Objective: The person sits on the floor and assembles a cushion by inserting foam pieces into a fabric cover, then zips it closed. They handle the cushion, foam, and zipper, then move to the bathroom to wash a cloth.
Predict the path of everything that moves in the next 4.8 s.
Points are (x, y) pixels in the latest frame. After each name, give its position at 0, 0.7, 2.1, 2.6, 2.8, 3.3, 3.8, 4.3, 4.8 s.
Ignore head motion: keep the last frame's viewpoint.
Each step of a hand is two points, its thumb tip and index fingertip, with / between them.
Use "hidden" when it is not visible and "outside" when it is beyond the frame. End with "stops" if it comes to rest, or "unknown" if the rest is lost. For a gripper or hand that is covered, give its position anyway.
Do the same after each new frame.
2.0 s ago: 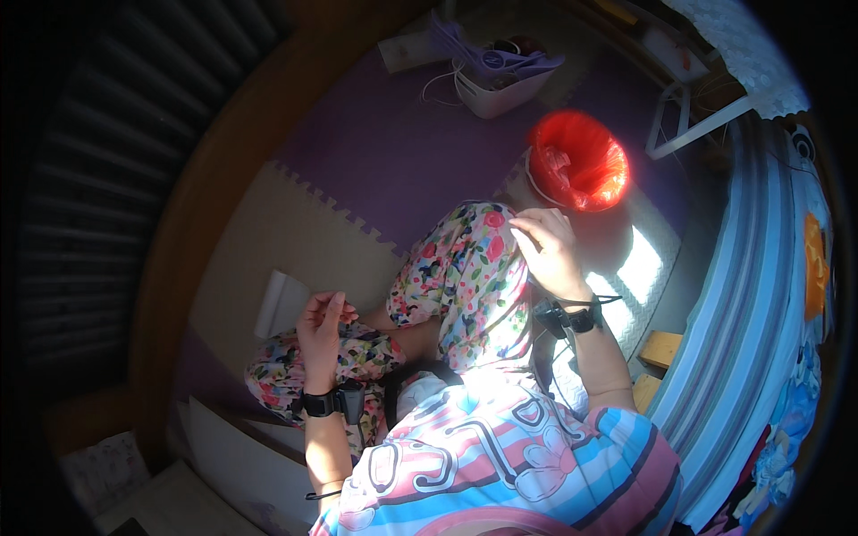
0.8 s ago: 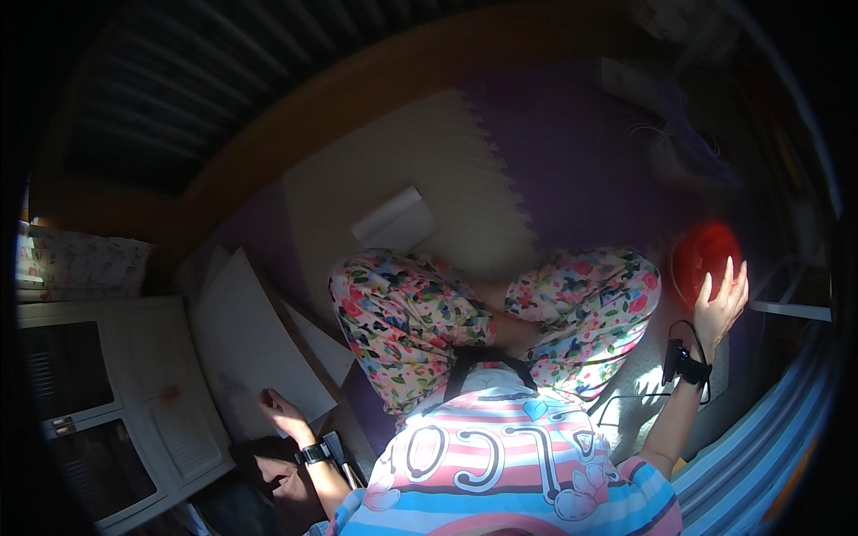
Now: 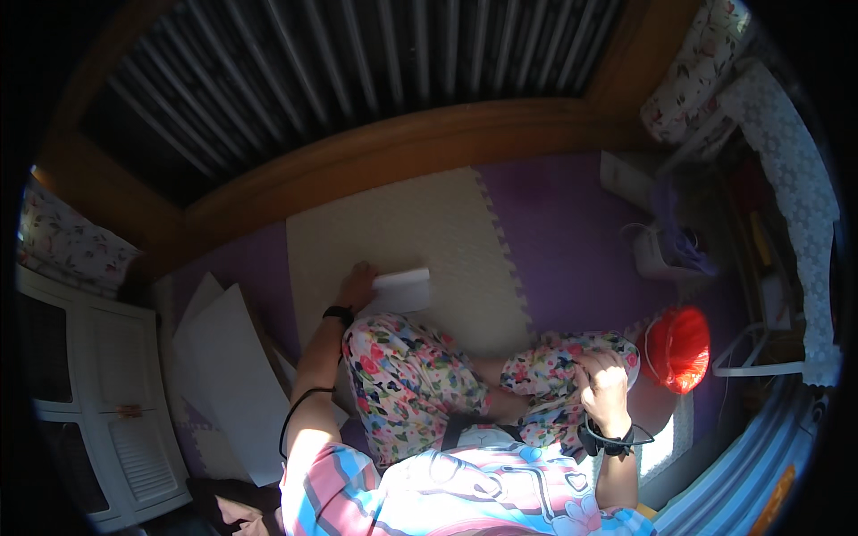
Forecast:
white paper roll: (399, 289) (502, 314) hidden hidden hidden hidden hidden hidden hidden
stack of white foam sheets: (235, 379) (235, 379) (235, 379) (235, 379) (235, 379) (257, 388) (238, 407) (243, 404) (252, 424)
left hand: (377, 292)/(374, 274) (452, 328)/(462, 310) (246, 464)/(240, 476) (286, 474)/(304, 472) (262, 482)/(259, 475) (259, 435)/(266, 433) (262, 466)/(261, 463) (254, 476)/(268, 456) (273, 513)/(285, 488)
right hand: (579, 369)/(580, 360) (526, 359)/(524, 327) (676, 397)/(687, 397) (521, 321)/(518, 293) (313, 360)/(319, 339) (285, 376)/(294, 355) (270, 397)/(273, 362) (277, 373)/(305, 361) (287, 373)/(313, 365)

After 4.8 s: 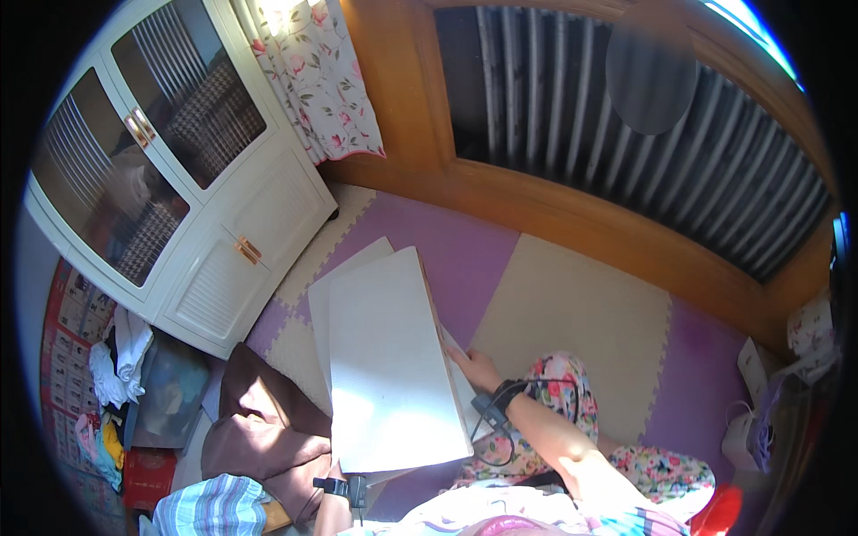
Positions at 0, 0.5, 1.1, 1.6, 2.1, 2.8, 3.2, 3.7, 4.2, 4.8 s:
stack of white foam sheets: (389, 362) (385, 322) (503, 252) (577, 199) (503, 214) (427, 173) (376, 169) (307, 48) (261, 6) outside
left hand: (316, 439)/(347, 429) (264, 406)/(303, 389) (265, 351)/(331, 324) (287, 297)/(333, 240) (266, 354)/(230, 272) (256, 188)/(250, 164) (259, 179)/(268, 163) (187, 183)/(217, 182) (159, 174)/(202, 186) (228, 16)/(279, 33)
right hand: (448, 345)/(462, 355) (475, 331)/(492, 321) (709, 250)/(635, 239) (779, 236)/(689, 202) (695, 143)/(623, 177) (596, 104)/(558, 132) (477, 89)/(470, 126) (399, 30)/(419, 72) (384, 49)/(414, 104) (484, 2)/(478, 51)

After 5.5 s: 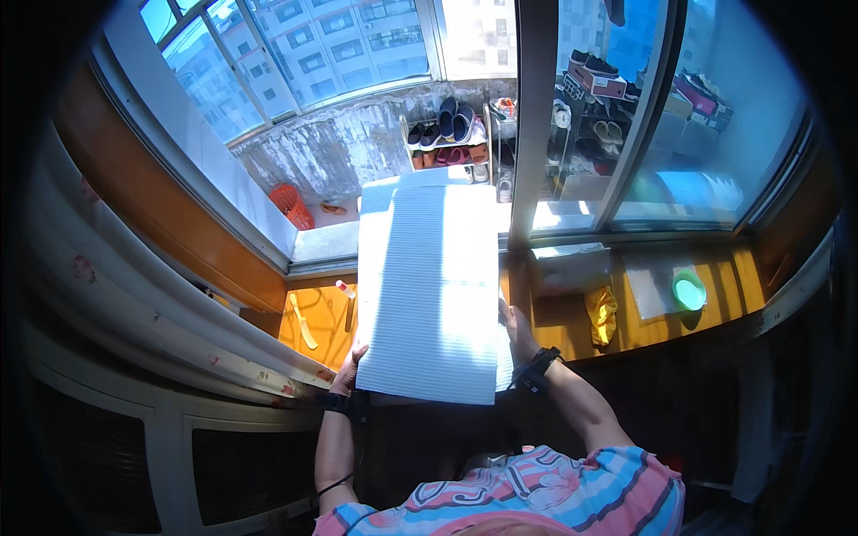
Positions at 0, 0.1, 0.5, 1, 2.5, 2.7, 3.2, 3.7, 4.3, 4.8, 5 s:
left hand: (365, 343)/(375, 336) (355, 332)/(367, 325) (348, 311)/(354, 303) (406, 314)/(408, 306) (624, 442)/(620, 446) (619, 445)/(614, 450) (626, 445)/(623, 450) (588, 454)/(585, 455) (541, 416)/(539, 410) (605, 427)/(601, 429) (592, 444)/(586, 442)
right hand: (498, 299)/(487, 318) (491, 294)/(486, 309) (490, 338)/(504, 331) (542, 527)/(535, 530) (444, 504)/(438, 499) (446, 505)/(440, 499) (453, 499)/(449, 489) (416, 503)/(413, 495) outside outside outside

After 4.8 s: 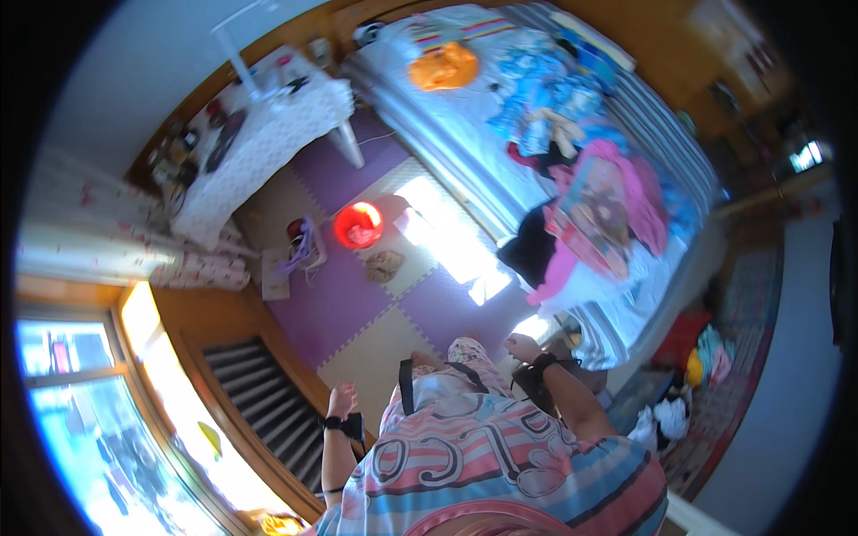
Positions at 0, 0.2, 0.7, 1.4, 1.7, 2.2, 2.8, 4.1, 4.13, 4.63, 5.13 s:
beige cloth: (383, 265) (383, 265) (383, 265) (382, 274) (358, 297) (354, 312) (343, 373) (401, 409) (404, 407) (501, 354) (531, 350)
left hand: (352, 388)/(356, 385) (374, 386)/(376, 385) (464, 394)/(440, 392) (450, 397)/(426, 406) (425, 358)/(388, 366) (340, 322)/(344, 310) (335, 366)/(343, 359) (389, 417)/(387, 408) (393, 414)/(390, 405) (500, 346)/(495, 340) (536, 345)/(527, 340)
right hand: (503, 341)/(507, 345) (487, 310)/(492, 313) (434, 288)/(428, 283) (401, 275)/(401, 277) (387, 300)/(393, 312) (409, 282)/(407, 289) (521, 427)/(518, 430) (541, 481)/(539, 481) (540, 481)/(538, 481) (579, 471)/(573, 471) (619, 444)/(617, 444)

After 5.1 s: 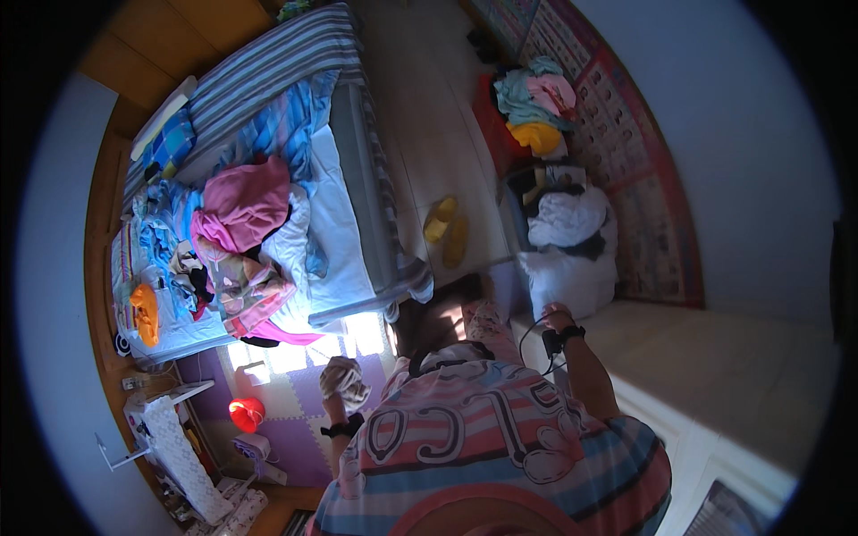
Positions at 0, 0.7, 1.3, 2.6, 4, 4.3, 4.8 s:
beige cloth: (345, 382) (399, 359) (385, 343) (383, 312) (333, 142) (353, 62) (339, 10)
left hand: (335, 383)/(334, 380) (386, 367)/(385, 369) (371, 352)/(374, 354) (364, 317)/(365, 317) (332, 145)/(323, 149) (349, 64)/(343, 64) (335, 10)/(332, 12)
right hand: (540, 311)/(540, 311) (611, 240)/(611, 237) (612, 260)/(613, 256) (586, 217)/(585, 216) (500, 107)/(502, 106) (507, 51)/(507, 51) (459, 34)/(460, 34)

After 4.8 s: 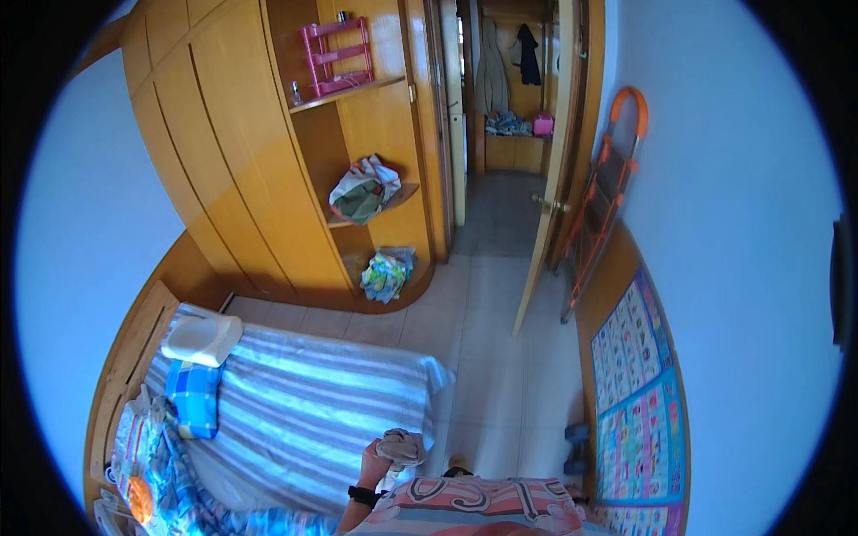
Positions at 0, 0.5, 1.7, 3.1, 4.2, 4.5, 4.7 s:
beige cloth: (401, 449) (434, 305) (487, 180) (449, 152) (436, 118) (444, 112) (450, 108)
left hand: (394, 451)/(391, 446) (429, 309)/(428, 303) (485, 179)/(486, 177) (446, 152)/(447, 150) (433, 114)/(433, 115) (441, 109)/(442, 110) (448, 104)/(449, 105)
right hand: (549, 484)/(551, 477) (542, 405)/(545, 405) (530, 223)/(528, 227) (500, 160)/(500, 160) (441, 117)/(442, 120) (450, 112)/(450, 116) (458, 108)/(457, 112)

